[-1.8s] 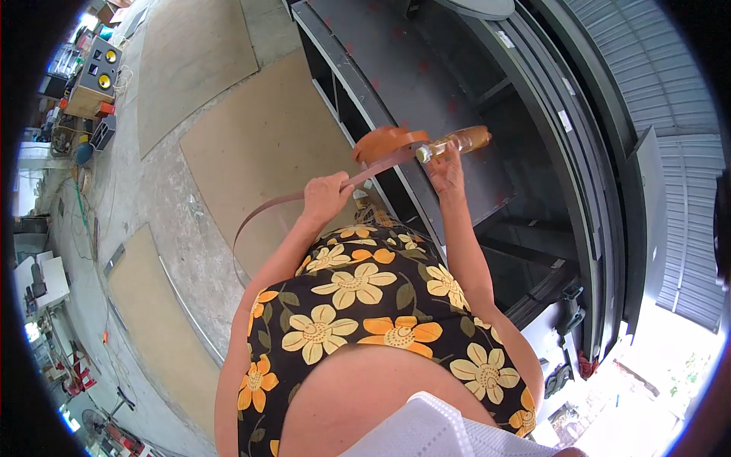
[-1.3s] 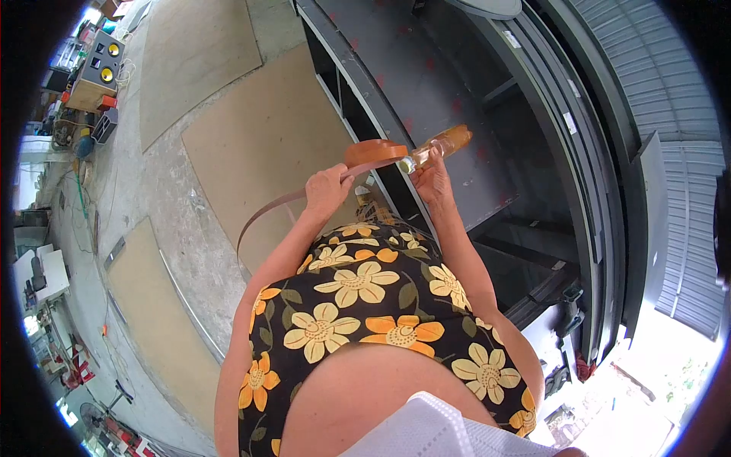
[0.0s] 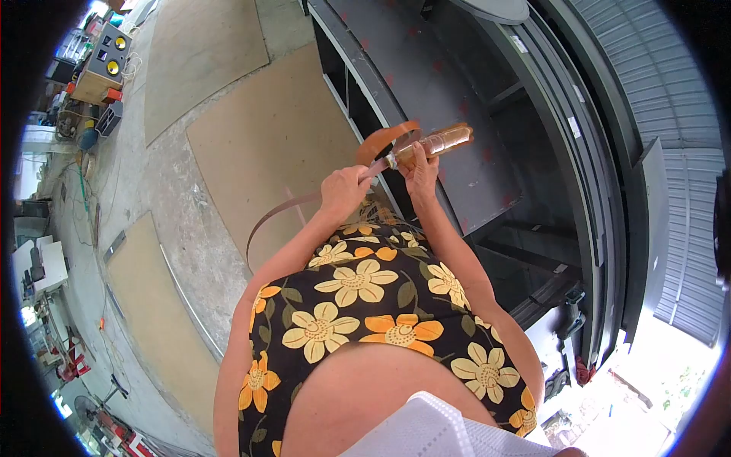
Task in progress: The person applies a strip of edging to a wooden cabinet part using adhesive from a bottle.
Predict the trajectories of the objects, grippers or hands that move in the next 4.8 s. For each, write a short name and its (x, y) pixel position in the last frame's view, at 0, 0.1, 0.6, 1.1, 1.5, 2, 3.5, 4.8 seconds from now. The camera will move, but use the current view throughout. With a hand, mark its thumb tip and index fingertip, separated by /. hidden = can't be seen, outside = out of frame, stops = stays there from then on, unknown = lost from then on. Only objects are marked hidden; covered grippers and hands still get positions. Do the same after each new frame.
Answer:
plastic bottle of amber glue: (434, 144) (438, 143) (434, 141) (448, 136) (463, 138) (455, 139) (442, 142) (458, 136)
right hand: (418, 144)/(424, 142) (422, 143)/(429, 142) (418, 143)/(425, 140) (432, 133)/(438, 132) (451, 129)/(456, 133) (439, 134)/(443, 132) (426, 132)/(428, 128) (441, 124)/(447, 119)

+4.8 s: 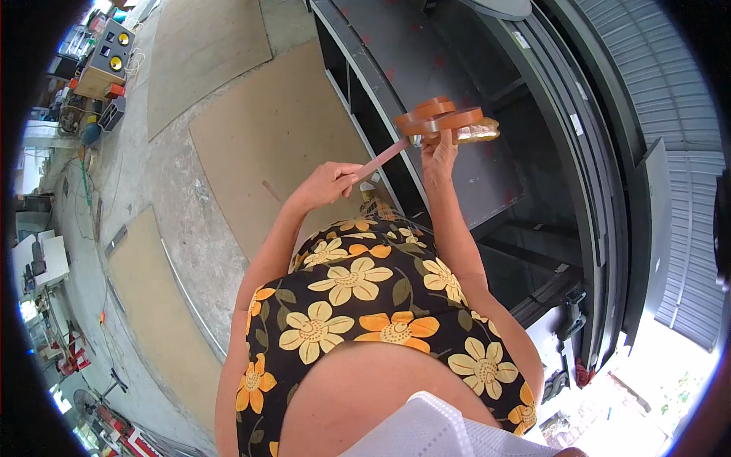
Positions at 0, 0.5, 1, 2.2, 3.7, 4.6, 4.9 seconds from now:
plastic bottle of amber glue: (460, 134) (477, 137) (492, 132) (510, 140) (485, 208) (502, 221) (499, 220)
long reddish-brown edging strip: (377, 162) (377, 166) (370, 166) (381, 160) (406, 197) (414, 197) (416, 202)
left hand: (355, 177)/(367, 170) (335, 191)/(347, 185) (305, 201)/(314, 199) (306, 197)/(309, 201) (379, 198)/(368, 205) (378, 197)/(367, 205) (390, 201)/(384, 207)
right hand: (443, 121)/(450, 116) (463, 122)/(470, 120) (480, 115)/(485, 115) (496, 125)/(507, 126) (476, 188)/(481, 192) (501, 215)/(503, 197) (493, 207)/(494, 193)

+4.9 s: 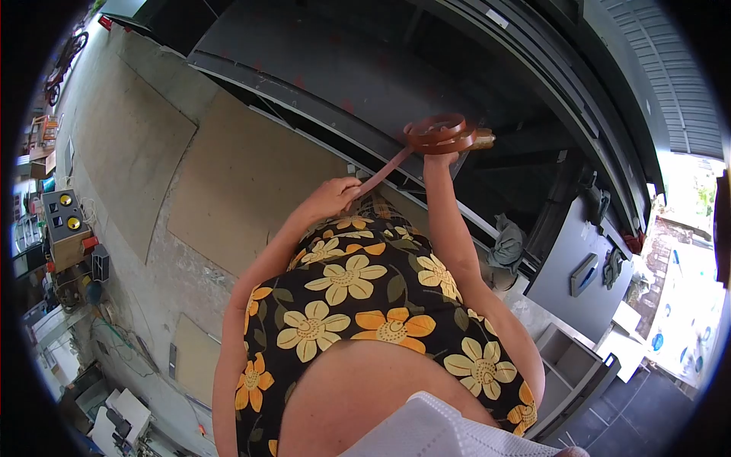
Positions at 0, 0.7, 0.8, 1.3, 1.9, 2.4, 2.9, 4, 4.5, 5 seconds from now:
plastic bottle of amber glue: (471, 141) (447, 128) (449, 129) (449, 136) (439, 137) (445, 129) (471, 120) (529, 138) (531, 140) (524, 142)
long reddish-brown edging strip: (384, 173) (369, 158) (365, 160) (359, 151) (354, 141) (361, 142) (379, 138) (389, 152) (379, 136) (373, 127)
left hand: (357, 188)/(357, 195) (345, 173)/(344, 183) (344, 170)/(344, 180) (342, 163)/(340, 172) (336, 150)/(336, 162) (344, 149)/(343, 158) (353, 149)/(350, 158) (305, 181)/(305, 194) (277, 164)/(276, 179) (262, 162)/(262, 169)
right hand: (457, 133)/(452, 120) (435, 131)/(437, 127) (434, 132)/(435, 127) (437, 137)/(433, 132) (409, 138)/(417, 122) (409, 128)/(419, 116) (441, 114)/(449, 107) (507, 121)/(512, 122) (515, 121)/(512, 117) (526, 136)/(518, 122)

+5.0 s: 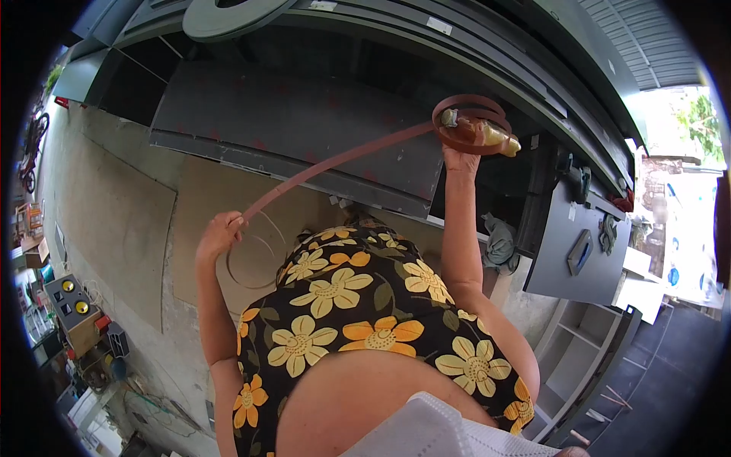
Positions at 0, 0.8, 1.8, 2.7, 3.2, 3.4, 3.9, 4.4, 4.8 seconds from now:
plastic bottle of amber glue: (482, 131) (495, 179) (509, 154) (489, 172) (463, 205) (456, 198) (477, 228) (478, 233) (458, 195)
long reddish-brown edging strip: (331, 162) (387, 157) (339, 133) (263, 88) (274, 84) (271, 92) (317, 126) (332, 135) (280, 109)
left hand: (240, 220)/(243, 226) (294, 191)/(297, 185) (221, 183)/(222, 175) (129, 62)/(134, 59) (169, 35)/(171, 38) (166, 40)/(168, 42) (222, 82)/(234, 68) (245, 96)/(255, 83) (193, 83)/(196, 75)
right hand: (482, 126)/(472, 113) (495, 172)/(488, 156) (503, 134)/(495, 124) (484, 148)/(476, 144) (463, 180)/(455, 177) (448, 176)/(445, 174) (468, 198)/(475, 209) (470, 205)/(476, 217) (445, 169)/(451, 178)

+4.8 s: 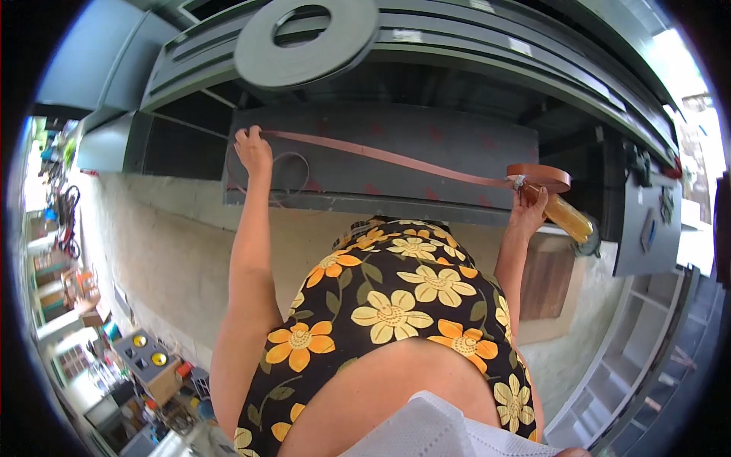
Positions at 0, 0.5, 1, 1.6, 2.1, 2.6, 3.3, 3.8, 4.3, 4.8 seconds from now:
plastic bottle of amber glue: (556, 209) (507, 166) (511, 181) (545, 206) (544, 209) (551, 212) (565, 219) (566, 212) (563, 205) (555, 218)
long reddish-brown edging strip: (379, 154) (307, 126) (329, 155) (389, 163) (406, 182) (411, 193) (423, 181) stops
left hand: (258, 137)/(258, 128) (168, 77)/(170, 69) (237, 113)/(240, 105) (300, 133)/(304, 124) (469, 195)/(480, 178) (472, 199)/(483, 190) (466, 194)/(478, 188) (457, 194)/(469, 190) (457, 193)/(470, 188) (458, 202)/(465, 190)
right hand: (544, 189)/(545, 192) (485, 152)/(492, 150) (491, 165)/(499, 165) (528, 185)/(534, 189) (528, 190)/(532, 195) (535, 196)/(539, 201) (552, 203)/(553, 209) (554, 200)/(556, 203) (545, 197)/(551, 200) (549, 205)/(543, 206)

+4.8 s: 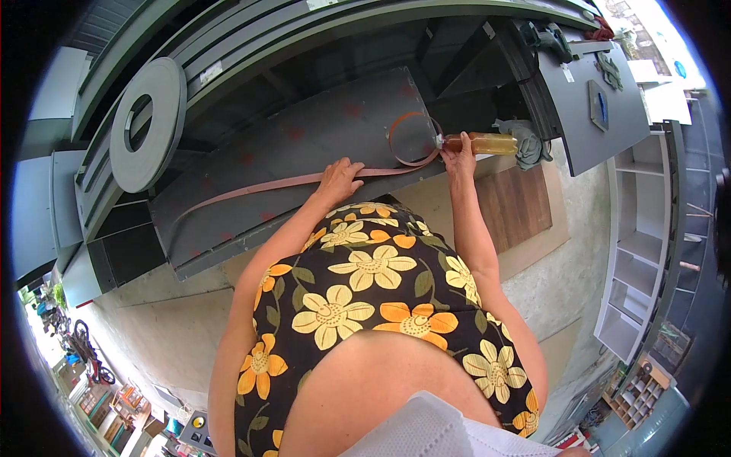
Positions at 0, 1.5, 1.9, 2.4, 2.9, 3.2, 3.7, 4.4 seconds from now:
plastic bottle of amber glue: (479, 143) (467, 142) (468, 143) (454, 140) (443, 142) (436, 144) (429, 143) (433, 134)
long reddish-brown edging strip: (312, 178) (314, 174) (306, 190) (299, 183) (298, 177) stops
left hand: (359, 181)/(361, 166) (367, 174)/(361, 167) (353, 173)/(351, 165) (344, 172)/(348, 159) (343, 167)/(335, 159) (346, 163)/(339, 155) (353, 155)/(339, 159) (359, 154)/(345, 165)
right hand: (463, 134)/(461, 137) (457, 136)/(442, 138) (460, 138)/(445, 139) (443, 140)/(434, 138) (432, 148)/(422, 140) (432, 148)/(418, 142) (421, 153)/(408, 143) (415, 141)/(414, 129)

